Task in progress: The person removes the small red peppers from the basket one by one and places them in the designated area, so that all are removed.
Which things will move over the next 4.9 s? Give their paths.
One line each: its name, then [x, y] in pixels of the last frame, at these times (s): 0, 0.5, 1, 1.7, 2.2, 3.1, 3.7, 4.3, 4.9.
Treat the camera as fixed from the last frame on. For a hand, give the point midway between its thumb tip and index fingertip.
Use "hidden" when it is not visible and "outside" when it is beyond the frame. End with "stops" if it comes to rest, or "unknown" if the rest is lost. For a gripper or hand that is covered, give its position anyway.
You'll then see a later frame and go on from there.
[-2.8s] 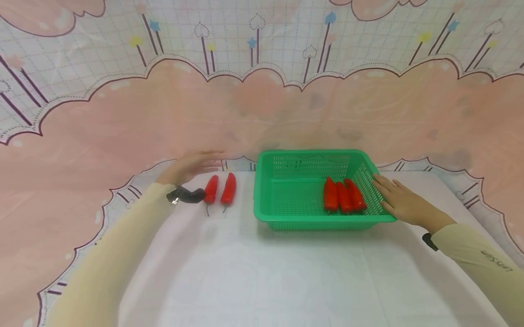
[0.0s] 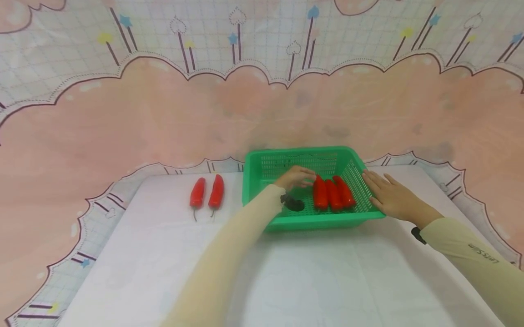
left hand: [310, 176] [308, 180] [310, 185] [311, 188] [312, 189] [313, 192] [317, 196] [317, 194] [316, 189]

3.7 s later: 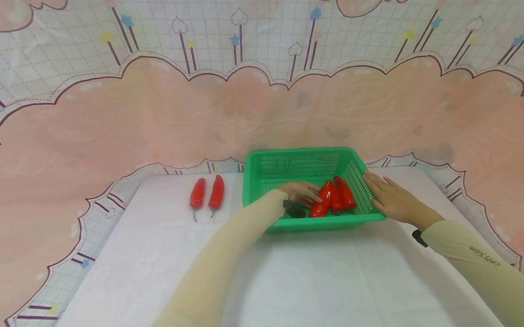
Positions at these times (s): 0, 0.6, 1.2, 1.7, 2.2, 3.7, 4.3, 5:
small red pepper: [322, 200] [322, 198] [322, 195] [320, 186] [319, 180] [312, 168] [302, 160] [278, 152]
left hand: [317, 197] [317, 195] [316, 190] [314, 181] [311, 176] [305, 164] [295, 156] [269, 148]

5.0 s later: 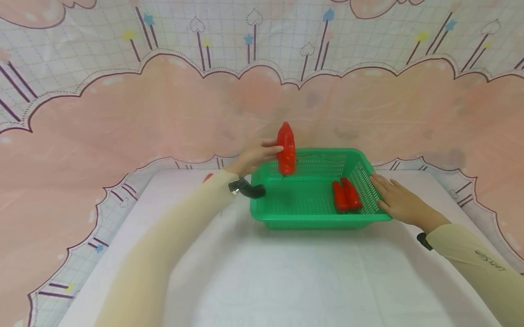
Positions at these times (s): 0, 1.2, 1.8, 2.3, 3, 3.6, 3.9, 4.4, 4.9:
small red pepper: [287, 150] [228, 151] [200, 158] [187, 168] [185, 179] [184, 187] [186, 190] stops
left hand: [278, 146] [218, 149] [191, 155] [179, 164] [176, 173] [177, 182] [178, 185] stops

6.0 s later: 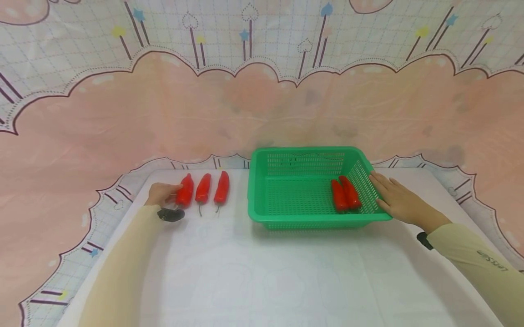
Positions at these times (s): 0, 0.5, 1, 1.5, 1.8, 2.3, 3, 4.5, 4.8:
left hand: [173, 186] [174, 185] [174, 185] [174, 189] [169, 182] [162, 176] [175, 171] [264, 156] [277, 154]

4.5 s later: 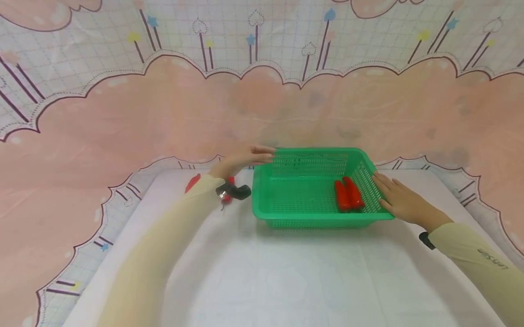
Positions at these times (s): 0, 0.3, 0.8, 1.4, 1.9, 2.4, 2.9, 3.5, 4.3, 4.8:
left hand: [268, 155] [281, 154] [303, 156] [322, 163] [332, 168] [334, 172] [332, 179] [332, 188] stops

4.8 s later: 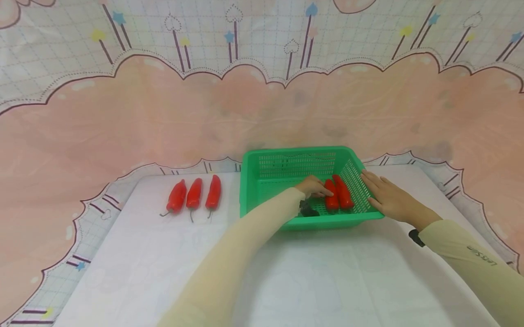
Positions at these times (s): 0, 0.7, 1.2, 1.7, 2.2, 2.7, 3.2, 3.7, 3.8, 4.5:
small red pepper: [331, 196] [328, 196] [327, 195] [326, 195] [325, 191] [325, 183] [333, 175] [330, 169] [330, 169] [325, 161]
left hand: [323, 189] [321, 194] [320, 189] [319, 191] [318, 190] [319, 181] [324, 173] [321, 168] [322, 167] [316, 160]

